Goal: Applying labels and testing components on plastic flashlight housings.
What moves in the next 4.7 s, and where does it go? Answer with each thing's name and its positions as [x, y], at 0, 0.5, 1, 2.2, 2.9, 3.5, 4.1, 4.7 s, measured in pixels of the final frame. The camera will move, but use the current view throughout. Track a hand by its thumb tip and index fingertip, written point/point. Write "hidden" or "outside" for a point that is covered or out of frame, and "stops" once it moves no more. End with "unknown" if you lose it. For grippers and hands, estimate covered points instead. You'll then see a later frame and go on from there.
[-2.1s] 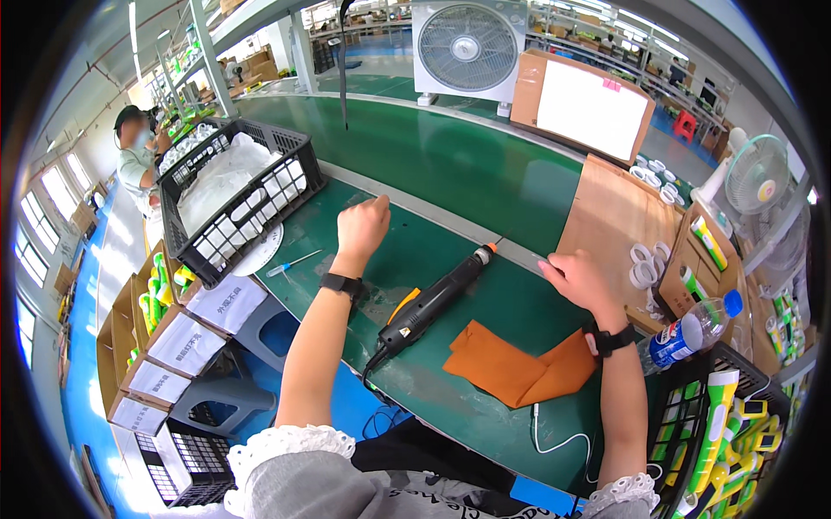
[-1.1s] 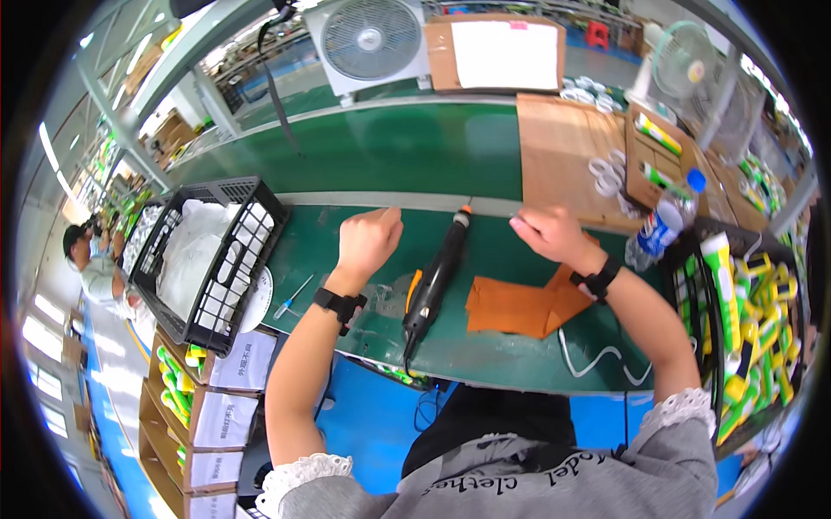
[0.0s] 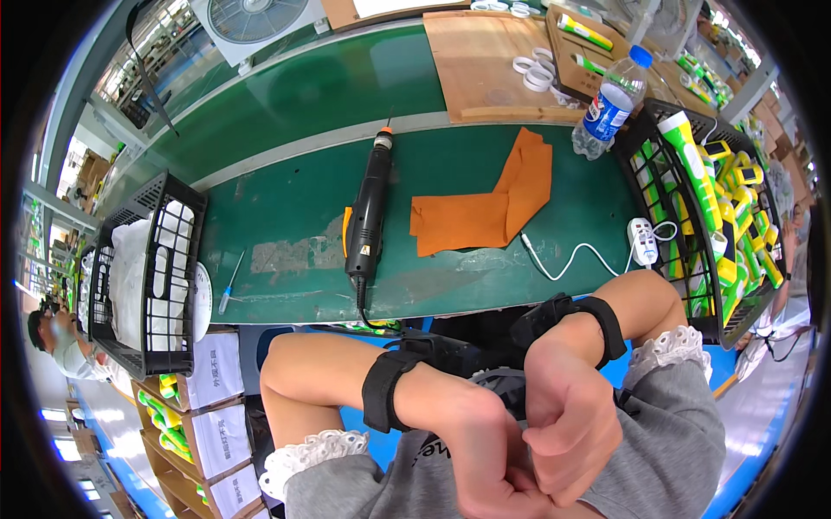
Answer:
left hand: [551, 456]/[527, 455] [575, 256]/[575, 255] [554, 222]/[561, 219] [554, 366]/[551, 362] [561, 358]/[559, 355] [536, 380]/[534, 371] [540, 348]/[538, 340] [557, 322]/[562, 313]
right hand: [542, 477]/[559, 448] [541, 96]/[517, 140] [467, 136]/[479, 122] [427, 237]/[414, 231] [408, 214]/[402, 205] [381, 250]/[370, 252] [376, 281]/[370, 291] [372, 276]/[369, 280]

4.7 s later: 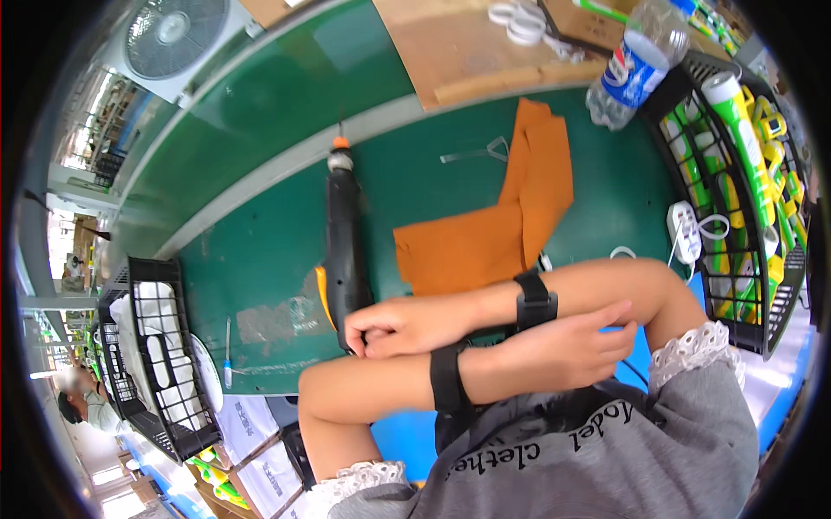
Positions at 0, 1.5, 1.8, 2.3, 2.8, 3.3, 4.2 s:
left hand: [589, 362]/[594, 349] [570, 371]/[568, 362] [573, 373]/[570, 365] [635, 417]/[636, 414] unknown
right hand: [369, 360]/[367, 361] [379, 359]/[380, 358] [381, 363]/[382, 362] outside unknown

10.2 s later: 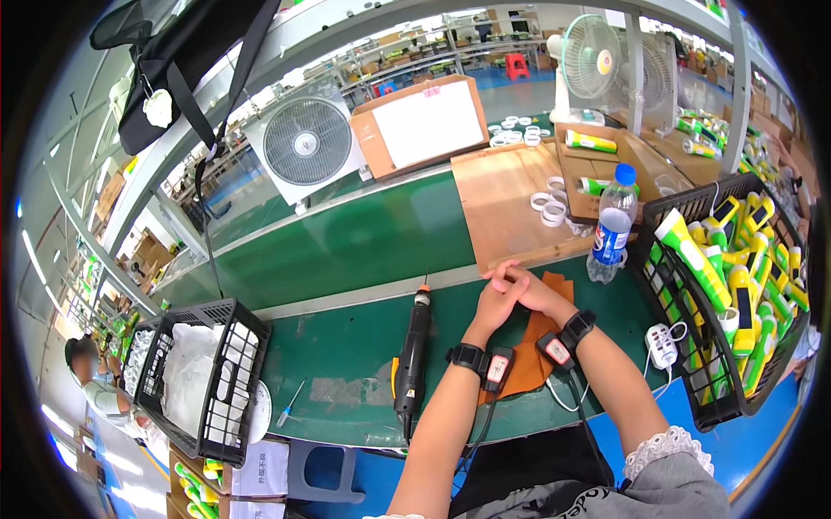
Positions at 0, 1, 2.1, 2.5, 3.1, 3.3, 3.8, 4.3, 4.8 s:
bent metal wire tool: hidden hidden [509, 273] [497, 273] [495, 273] [486, 274] [485, 287] [479, 305] [477, 316]
left hand: [524, 280]/[517, 263] [505, 275]/[505, 276] [500, 266]/[503, 279] [493, 268]/[496, 277] [498, 272]/[504, 283] [481, 267]/[491, 277] [477, 274]/[489, 290] [478, 290]/[488, 301] [481, 296]/[490, 309]
right hand: [494, 280]/[492, 283] [510, 284]/[511, 283] [514, 273]/[522, 281] [503, 276]/[520, 286] [505, 277]/[511, 292] [510, 264]/[505, 265] [595, 108]/[595, 107] [581, 142]/[587, 142] [595, 162]/[595, 154]

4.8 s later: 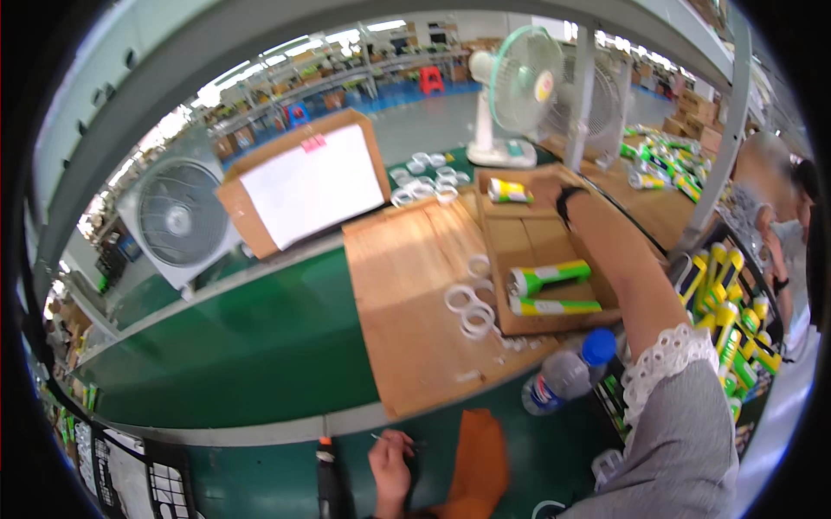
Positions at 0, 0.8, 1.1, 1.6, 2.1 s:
green and yellow flashlight: [518, 191] [667, 363] [688, 320] [677, 328] hidden
left hand: [395, 435]/[408, 445] [381, 427]/[396, 435] [384, 422]/[398, 431] [389, 426]/[403, 435] [399, 432]/[413, 438]
right hand: [529, 210]/[528, 198] [660, 385]/[655, 336] [694, 332]/[677, 296] [600, 215]/[598, 207] [535, 198]/[535, 185]

